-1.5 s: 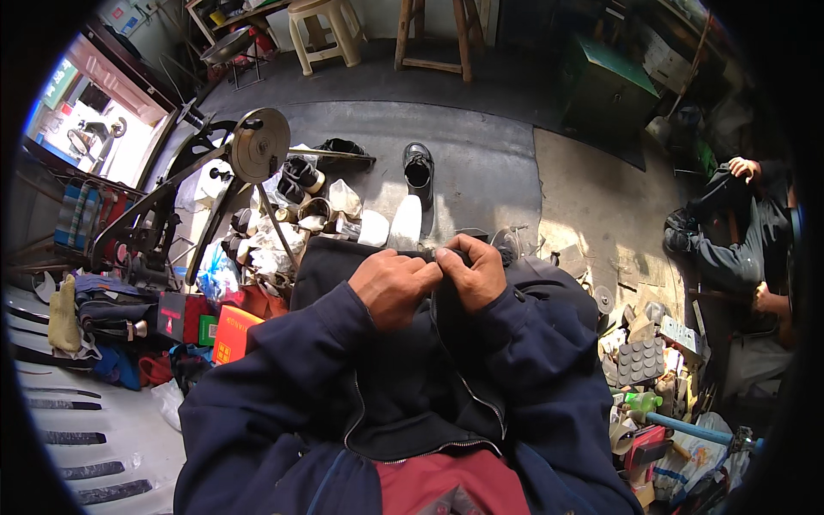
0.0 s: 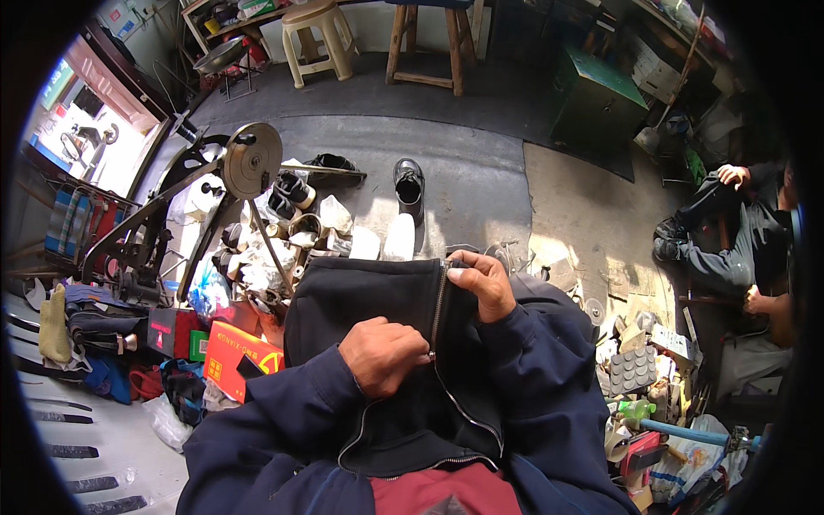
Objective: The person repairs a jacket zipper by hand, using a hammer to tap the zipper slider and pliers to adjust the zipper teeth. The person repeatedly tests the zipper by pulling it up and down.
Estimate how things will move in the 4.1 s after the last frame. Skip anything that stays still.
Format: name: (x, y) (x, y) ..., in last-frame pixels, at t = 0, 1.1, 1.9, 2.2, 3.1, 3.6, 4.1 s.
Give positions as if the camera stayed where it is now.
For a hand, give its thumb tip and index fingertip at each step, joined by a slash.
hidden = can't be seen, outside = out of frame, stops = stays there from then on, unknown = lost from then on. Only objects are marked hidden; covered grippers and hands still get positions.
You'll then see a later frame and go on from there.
black zippered jacket: (406, 348) (411, 358) (404, 373) (402, 370) (385, 364) (407, 376) (423, 359)
left hand: (420, 361)/(423, 354) (418, 360)/(419, 353) (397, 311)/(390, 322) (399, 305)/(395, 306) (395, 249)/(397, 255) (402, 279)/(406, 281) (413, 298)/(416, 277)
right hand: (452, 272)/(442, 268) (456, 268)/(445, 274) (389, 340)/(419, 323) (396, 334)/(412, 320) (405, 366)/(422, 354) (425, 300)/(423, 282) (429, 286)/(425, 283)

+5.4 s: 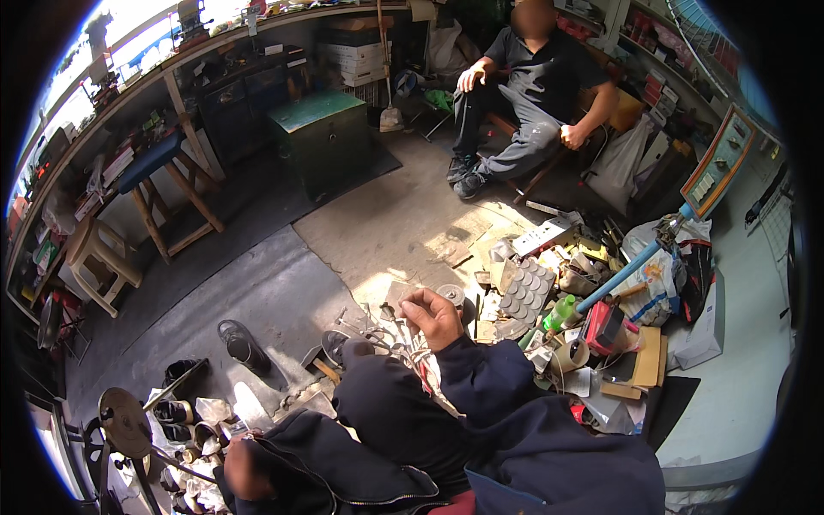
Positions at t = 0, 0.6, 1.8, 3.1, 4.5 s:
black zippered jacket: (328, 466) (307, 498) (317, 446) (323, 480) (329, 476)
metal pincer pliers: hidden hidden (408, 340) (247, 418) (253, 411)
left hand: (259, 454)/(253, 440) (254, 472)/(247, 451) (249, 428)/(259, 413) (250, 440)/(254, 419) (250, 435)/(259, 424)
right hand: (403, 312)/(401, 313) (416, 420)/(419, 417) (399, 345)/(402, 345) (257, 433)/(249, 423) (266, 423)/(258, 414)

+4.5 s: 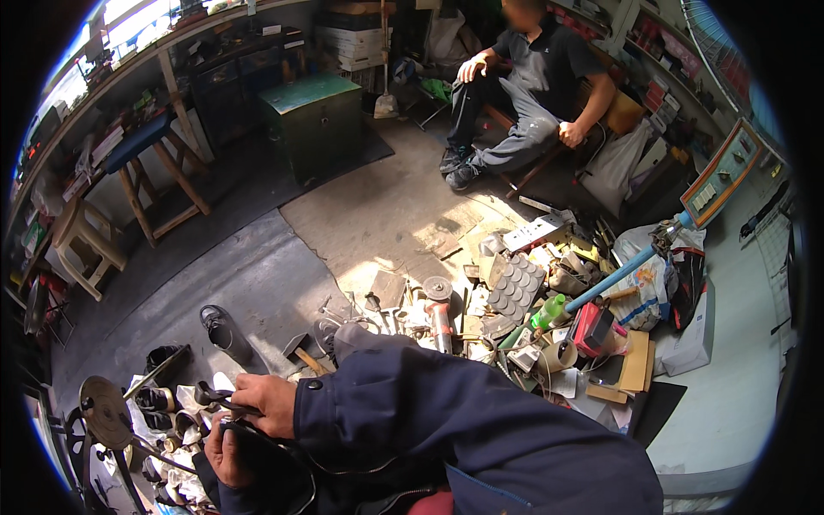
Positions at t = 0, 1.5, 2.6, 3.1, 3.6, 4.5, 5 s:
metal pincer pliers: (232, 404) (280, 397) (279, 405) (271, 412) (277, 409) (301, 398) (304, 398)
left hand: (228, 430)/(238, 418) (261, 420)/(253, 413) (256, 423)/(243, 412) (255, 424)/(246, 407) (258, 427)/(241, 402) (264, 424)/(255, 415) (268, 425)/(258, 414)
right hand: (244, 417)/(237, 407) (315, 401)/(280, 393) (311, 410)/(282, 403) (303, 418)/(274, 398) (313, 411)/(289, 388) (331, 402)/(281, 372) (335, 395)/(284, 371)

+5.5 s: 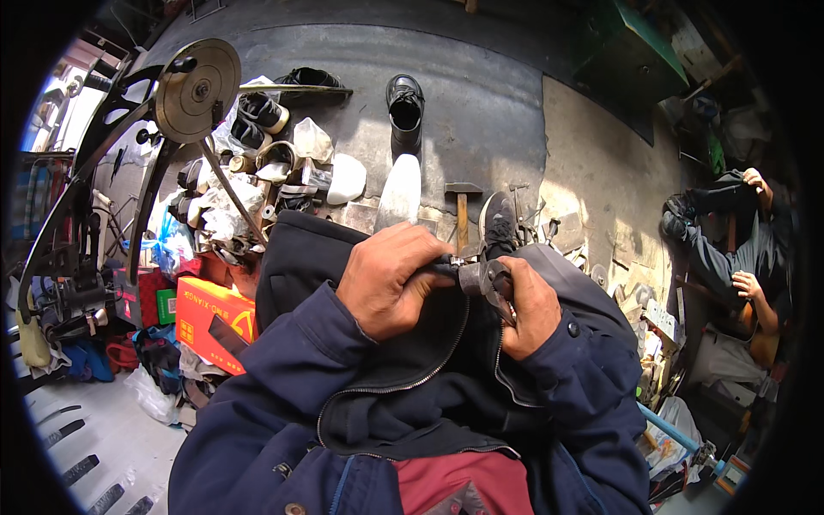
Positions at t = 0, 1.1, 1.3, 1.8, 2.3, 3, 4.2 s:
black zippered jacket: (412, 360) (411, 353) (412, 353) (410, 353) (404, 362) (465, 353) (437, 340)
metal pincer pliers: (489, 286) (488, 291) (489, 293) (487, 291) (513, 277) (603, 221) (461, 236)
left hand: (436, 279)/(445, 254) (432, 284)/(446, 256) (433, 286)/(446, 258) (436, 282)/(446, 258) (441, 293)/(452, 268) (421, 259)/(429, 244) (405, 245)/(401, 245)
right hand: (506, 303)/(500, 262) (503, 311)/(499, 281) (503, 314)/(501, 283) (493, 309)/(491, 269) (502, 310)/(504, 241) (576, 257)/(587, 198) (475, 278)/(480, 225)

